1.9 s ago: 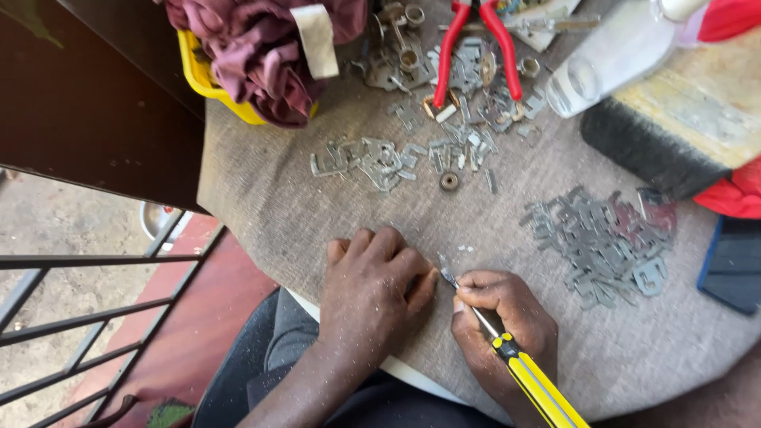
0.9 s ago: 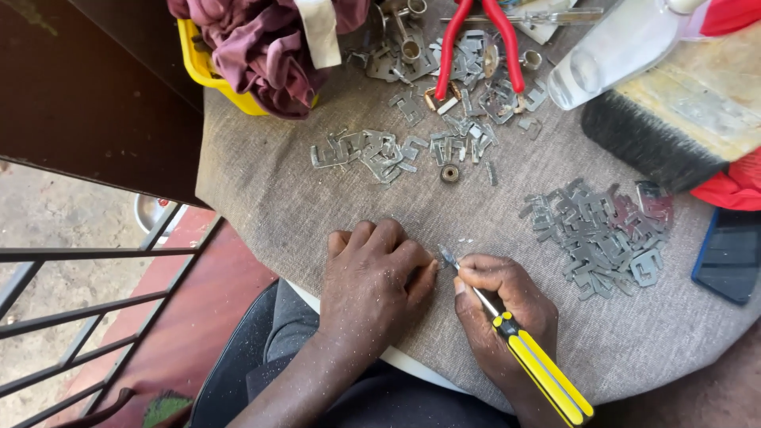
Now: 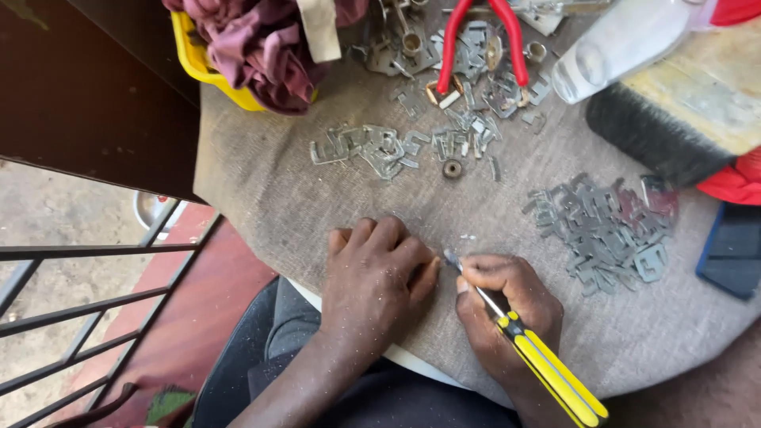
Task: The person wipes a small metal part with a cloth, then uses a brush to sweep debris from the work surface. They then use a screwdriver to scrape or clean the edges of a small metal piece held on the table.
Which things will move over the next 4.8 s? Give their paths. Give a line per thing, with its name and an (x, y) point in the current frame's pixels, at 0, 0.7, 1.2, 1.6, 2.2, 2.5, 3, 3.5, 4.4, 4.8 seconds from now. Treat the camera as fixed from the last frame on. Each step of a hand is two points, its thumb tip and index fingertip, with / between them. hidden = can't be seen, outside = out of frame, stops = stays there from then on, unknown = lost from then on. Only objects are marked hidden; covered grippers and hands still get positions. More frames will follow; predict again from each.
yellow and black screwdriver: (522, 336) (524, 348) (582, 356) (586, 355) (582, 341) (567, 333) (540, 335) (538, 327) (533, 323) (543, 329)
small flat metal plate: (444, 259) (445, 264) (439, 257) (457, 264) (437, 261) (443, 256) (455, 247) (458, 250) stops
left hand: (439, 259)/(415, 268) (442, 265)/(420, 272) (417, 261)/(425, 243) (450, 259)/(459, 248) (442, 235)/(424, 240) (431, 242)/(419, 256) (440, 242)/(435, 246) (451, 246)/(440, 249) stops
right hand: (464, 280)/(467, 277) (464, 289)/(467, 287) (522, 281)/(532, 281) (524, 280)/(538, 281) (516, 276)/(526, 270) (498, 274)/(504, 268) (478, 279)/(482, 278) (479, 274)/(481, 272) stops

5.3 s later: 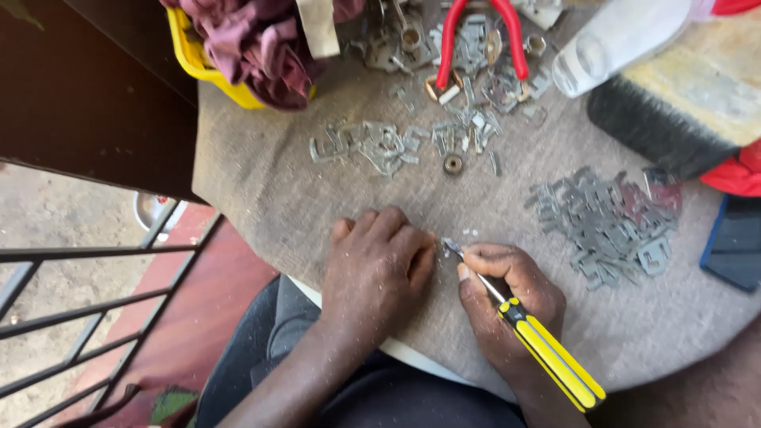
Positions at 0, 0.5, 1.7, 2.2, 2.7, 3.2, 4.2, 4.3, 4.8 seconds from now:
yellow and black screwdriver: (522, 322) (522, 329) (520, 329) (521, 349) (520, 349) (524, 345) (529, 344) (529, 347) (536, 344)
right hand: (464, 269)/(468, 263) (462, 276)/(462, 270) (464, 274)/(467, 268) (462, 289)/(464, 286) (463, 292)/(464, 284) (462, 284)/(470, 281) (466, 290)/(468, 284) (469, 292)/(470, 286) (469, 286)/(475, 283)

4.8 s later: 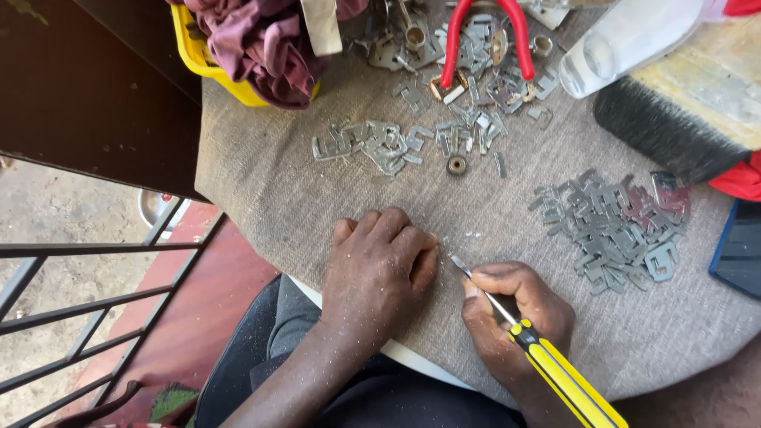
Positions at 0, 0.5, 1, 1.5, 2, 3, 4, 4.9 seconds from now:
yellow and black screwdriver: (536, 345) (534, 340) (535, 332) (526, 325) (520, 325) (528, 321) (534, 316) (524, 324)
right hand: (469, 286)/(476, 283) (472, 285)/(475, 275) (468, 278)/(472, 270) (463, 272)/(467, 262) (457, 270)/(465, 260) (463, 267)/(468, 258) (466, 264)/(469, 254) (456, 274)/(462, 270)

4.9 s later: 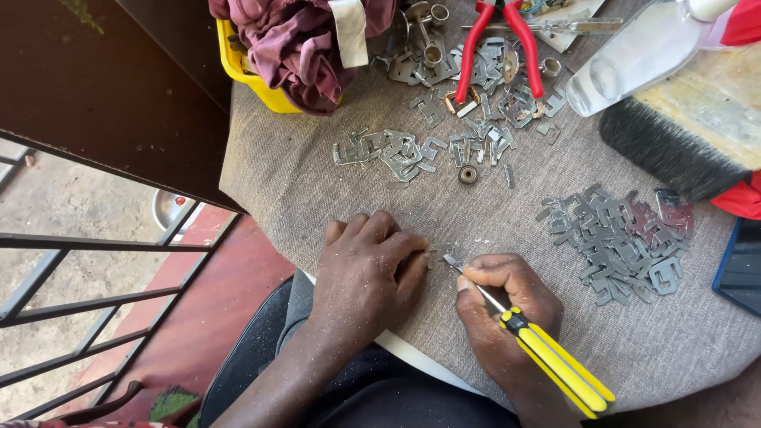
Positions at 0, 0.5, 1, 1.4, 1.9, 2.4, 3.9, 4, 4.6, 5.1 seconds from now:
yellow and black screwdriver: (527, 332) (526, 331) (533, 333) (558, 325) (548, 319) (544, 312) (544, 309) (564, 317) (589, 318) (549, 324)
left hand: (428, 254)/(423, 248) (428, 252)/(422, 256) (429, 252)/(422, 252) (423, 248)/(410, 262) (441, 258)/(422, 259) (441, 257)/(423, 258) (439, 253)/(425, 252) (438, 253)/(423, 254) (460, 280)/(429, 262) (450, 288)/(420, 260)
right hand: (462, 281)/(467, 277) (461, 279)/(468, 275) (465, 281)/(470, 275) (485, 279)/(488, 271) (474, 280)/(477, 276) (472, 274)/(472, 269) (472, 272)/(470, 265) (486, 278)/(486, 274) (507, 274)/(511, 266) (471, 284)/(473, 281)

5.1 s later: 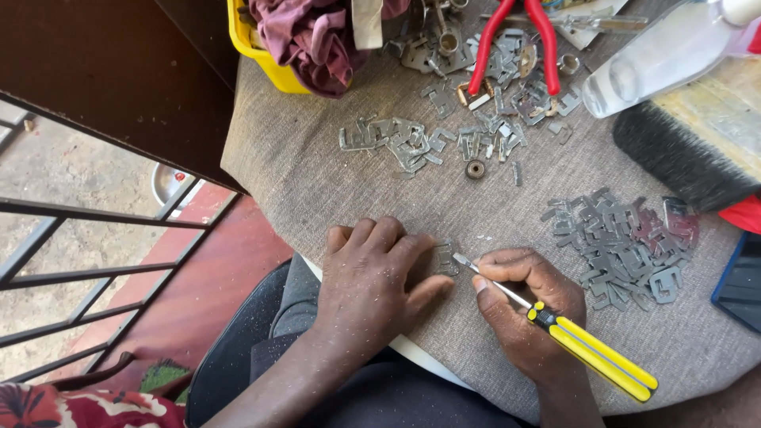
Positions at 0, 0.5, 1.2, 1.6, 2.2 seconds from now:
yellow and black screwdriver: (554, 325) (555, 313) (556, 312) (588, 318) (511, 255)
left hand: (456, 282)/(427, 251) (436, 275)/(434, 252) (436, 272)/(430, 262) (433, 274)/(430, 244) (444, 269)/(430, 242)
right hand: (477, 279)/(480, 276) (475, 281)/(476, 279) (478, 280)/(478, 278) (502, 277)/(507, 272) (489, 271)/(517, 306)

